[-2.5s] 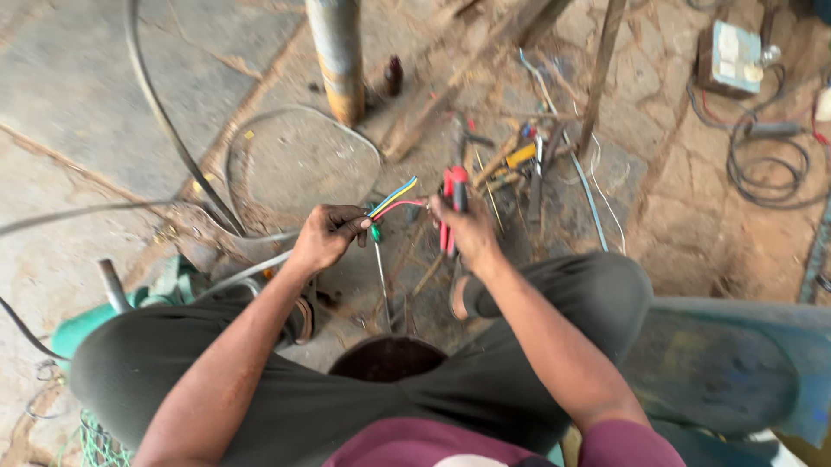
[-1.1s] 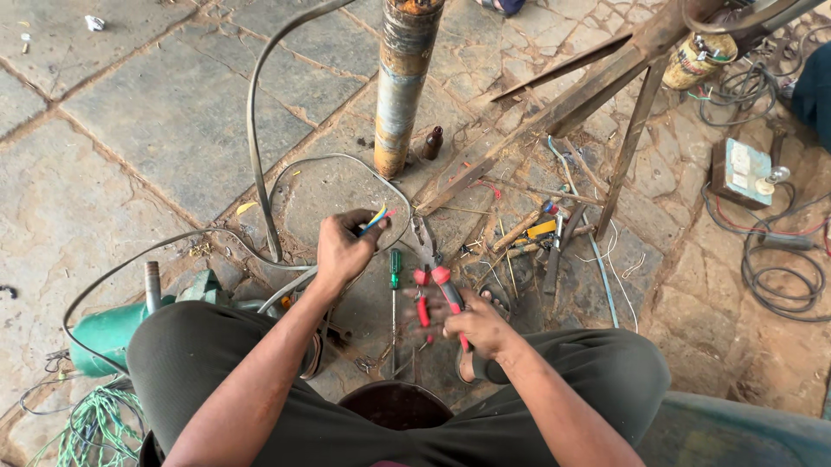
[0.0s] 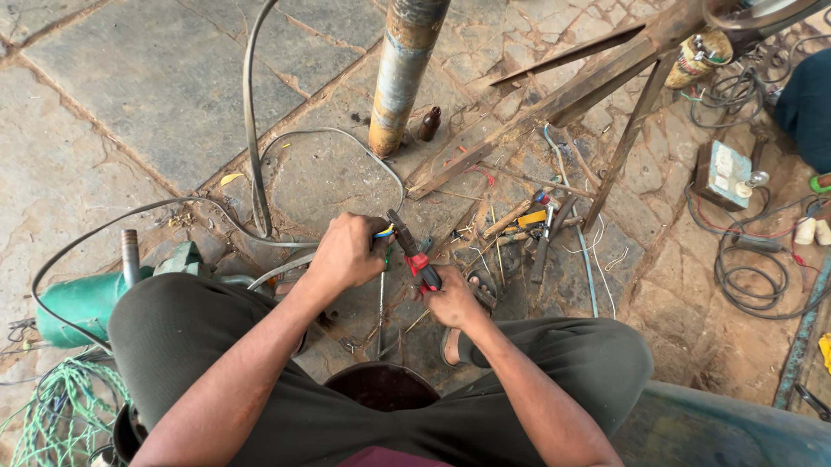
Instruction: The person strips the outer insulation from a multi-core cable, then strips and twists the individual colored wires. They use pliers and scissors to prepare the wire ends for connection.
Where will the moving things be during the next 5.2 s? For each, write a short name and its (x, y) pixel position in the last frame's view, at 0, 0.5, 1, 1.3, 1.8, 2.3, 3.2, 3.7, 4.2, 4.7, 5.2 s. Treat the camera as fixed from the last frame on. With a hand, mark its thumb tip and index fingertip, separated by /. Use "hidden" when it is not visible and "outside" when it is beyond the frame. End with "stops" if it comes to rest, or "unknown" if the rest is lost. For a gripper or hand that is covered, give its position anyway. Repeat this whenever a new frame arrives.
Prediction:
grey multi-core cable with colored wires: (380, 235) (380, 230) (379, 242) (371, 240) (367, 237) (368, 241) (352, 235) (364, 252) (362, 247) (364, 241) (374, 252)
red-handled pliers: (415, 261) (419, 255) (483, 217) (417, 261) (414, 260) (410, 262) (488, 215) (413, 266) (410, 263) (412, 258) (412, 268)
left hand: (387, 241)/(384, 237) (403, 254)/(384, 246) (397, 242)/(378, 242) (378, 244)/(381, 238) (368, 246)/(363, 242) (369, 250)/(372, 238) (386, 233)/(366, 229) (374, 251)/(380, 244) (375, 250)/(376, 245) (395, 255)/(376, 252) (401, 252)/(378, 254)
right hand: (426, 297)/(420, 291) (430, 290)/(422, 278) (471, 263)/(463, 237) (429, 299)/(433, 286) (421, 299)/(420, 272) (425, 295)/(414, 283) (466, 262)/(464, 221) (427, 301)/(422, 285) (418, 294)/(415, 285) (422, 289)/(408, 278) (423, 308)/(412, 285)

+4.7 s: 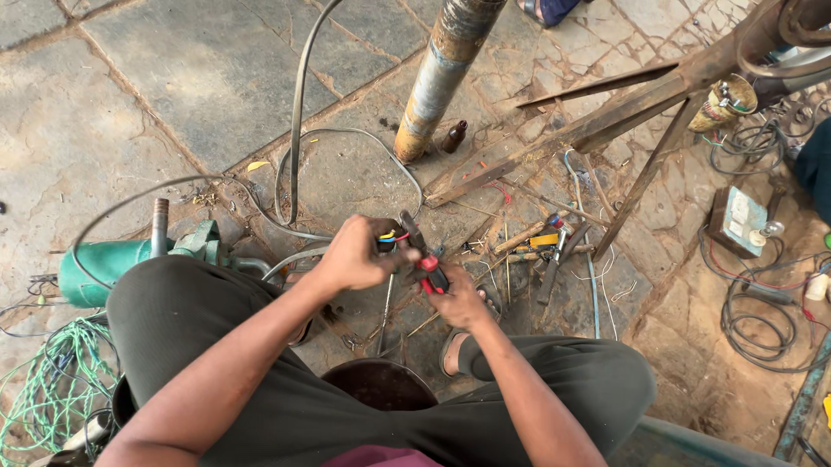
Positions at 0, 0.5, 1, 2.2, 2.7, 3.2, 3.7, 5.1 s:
grey multi-core cable with colored wires: (386, 237) (393, 250) (403, 238) (383, 223) (391, 230) (386, 233) (389, 227) (390, 220)
red-handled pliers: (426, 262) (425, 271) (501, 236) (460, 227) (428, 260) (419, 257) (420, 251) (484, 236)
left hand: (414, 254)/(395, 249) (419, 253)/(396, 252) (413, 244)/(412, 234) (399, 227)/(391, 223) (400, 232)/(396, 227) (390, 235)/(398, 228) (389, 229)/(395, 221) (394, 235)/(395, 219)
right hand: (432, 293)/(420, 281) (431, 312)/(422, 288) (473, 263)/(479, 246) (430, 254)/(434, 242) (422, 298)/(417, 276) (420, 286)/(407, 277) (421, 280)/(411, 269) (464, 278)/(460, 239)

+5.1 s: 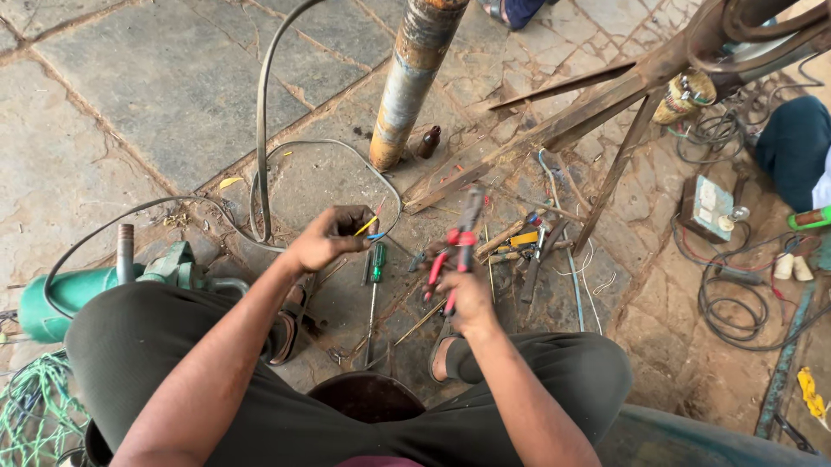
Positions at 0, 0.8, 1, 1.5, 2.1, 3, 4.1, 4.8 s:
grey multi-core cable with colored wires: (366, 230) (359, 239) (360, 235) (354, 229) (349, 227) (307, 196) (370, 232) (380, 223)
red-handled pliers: (461, 240) (398, 271) (395, 269) (395, 261) (502, 224) (422, 304) stops
red test probes with lead wire: (478, 189) (478, 189) (478, 189) (478, 189) (478, 189) (478, 189) (405, 243) (417, 238)
left hand: (371, 245)/(371, 228) (375, 242)/(366, 237) (370, 240)/(365, 236) (376, 241)/(365, 239) (379, 235)/(341, 244) (343, 248)/(347, 242) (380, 227)/(386, 238) (389, 219)/(399, 232)
right hand: (444, 283)/(438, 244) (399, 308)/(395, 296) (401, 300)/(393, 296) (398, 287)/(386, 283) (468, 237)/(468, 231) (458, 199)/(472, 191) (410, 260)/(411, 263) (398, 251)/(394, 230)

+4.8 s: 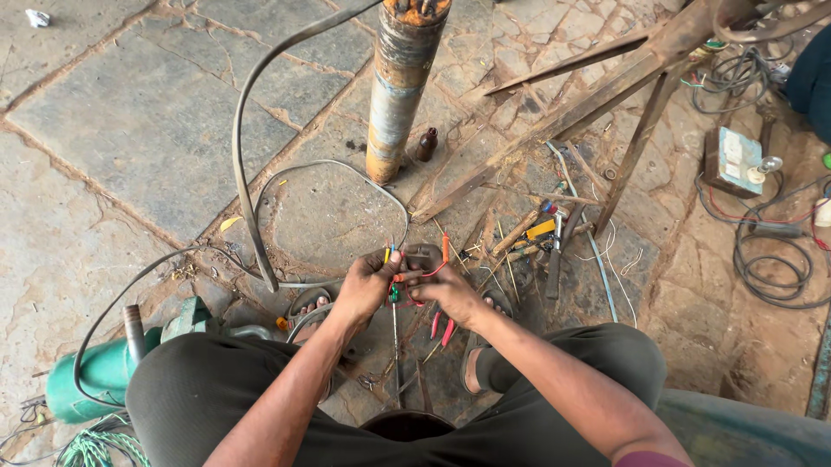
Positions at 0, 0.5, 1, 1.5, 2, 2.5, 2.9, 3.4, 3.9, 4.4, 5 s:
grey multi-core cable with colored wires: (388, 257) (377, 250) (377, 250) (381, 257) (385, 264) (387, 266) (377, 258) (382, 266) (383, 266) (369, 257) (363, 254)
red test probes with lead wire: (430, 266) (428, 257) (433, 258) (430, 265) (428, 268) (429, 276) (428, 268) (425, 274) (423, 277) (414, 273) (412, 279)
left hand: (398, 252)/(410, 262) (389, 247)/(396, 257) (394, 251)/(391, 261) (400, 261)/(396, 262) (406, 269)/(399, 267) (411, 275)/(404, 271) (401, 263)/(394, 263) (404, 268)/(397, 272) (404, 274)/(402, 275) (392, 257)/(387, 258) (390, 256)/(384, 257)
right hand: (413, 285)/(404, 261) (435, 248)/(428, 241) (424, 261)/(422, 243) (415, 268)/(419, 254) (417, 268)/(419, 254) (423, 260)/(417, 259) (442, 247)/(434, 236) (411, 267)/(403, 250) (408, 261)/(403, 254) (401, 275)/(407, 263) (412, 261)/(406, 253)

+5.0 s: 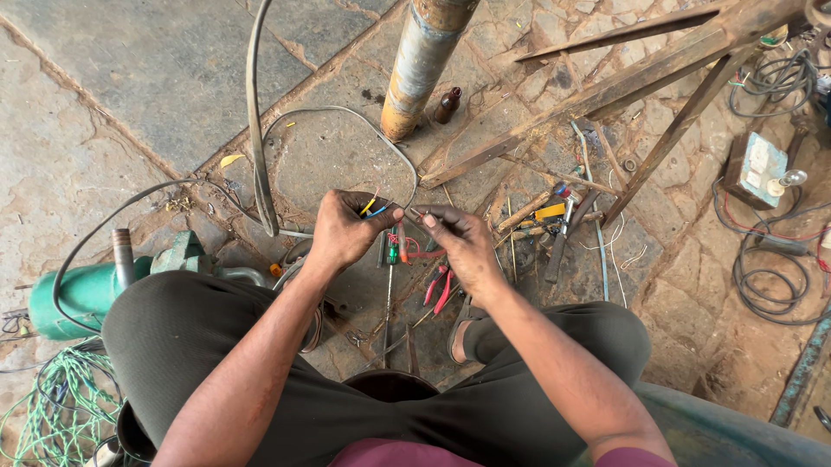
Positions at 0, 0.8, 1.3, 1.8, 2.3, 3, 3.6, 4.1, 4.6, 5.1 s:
grey multi-core cable with colored wires: (371, 209) (382, 219) (386, 224) (381, 213) (364, 150) (359, 155) (356, 152) stops
red test probes with lead wire: (418, 243) (414, 244) (425, 232) (424, 220) (415, 125) (417, 129) (412, 126) (414, 127) (442, 90) (441, 94)
left hand: (400, 215)/(392, 215) (406, 227)/(392, 230) (411, 231)/(396, 238) (405, 217)/(398, 220) (390, 151)/(381, 149) (385, 153)/(377, 154) (384, 151)/(376, 150) stops
right hand: (421, 223)/(416, 214) (414, 221)/(412, 212) (414, 215)/(414, 202) (425, 181)/(425, 167) (446, 66)/(448, 53) (452, 68)/(452, 61) (450, 74)/(451, 69) (455, 71)/(455, 67) outside outside

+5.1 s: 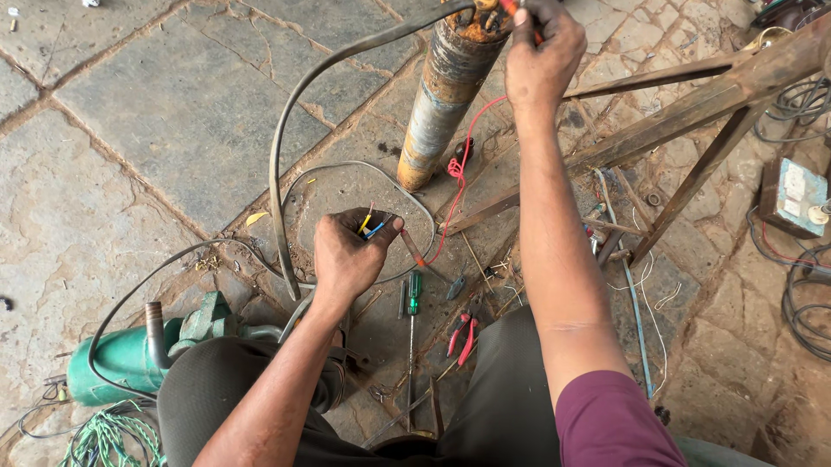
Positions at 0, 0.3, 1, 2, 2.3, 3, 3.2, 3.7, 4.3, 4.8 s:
grey multi-core cable with colored wires: (369, 227) (360, 221) (357, 221) (411, 266) (409, 267) (417, 274) (416, 274) (412, 268) (364, 247) (365, 248)
red test probes with lead wire: (456, 166) (426, 185) (419, 197) (453, 277) (450, 279) (451, 282) (450, 283) (453, 279) (486, 284) (499, 290)
left hand: (399, 222)/(388, 224) (389, 216)/(382, 216) (386, 216)/(378, 219) (438, 270)/(428, 264) (437, 271)/(424, 266) (448, 277)/(422, 281) (450, 277)/(425, 280) (440, 272)/(428, 269) (386, 248)/(387, 238) (369, 253)/(379, 247)
right hand: (524, 9)/(521, 11) (474, 92)/(467, 82) (460, 148)/(453, 128) (455, 275)/(451, 256) (449, 276)/(445, 258) (451, 275)/(444, 259) (448, 277)/(441, 262) (457, 261)/(454, 239) (493, 260)/(495, 251) (521, 266)/(523, 262)

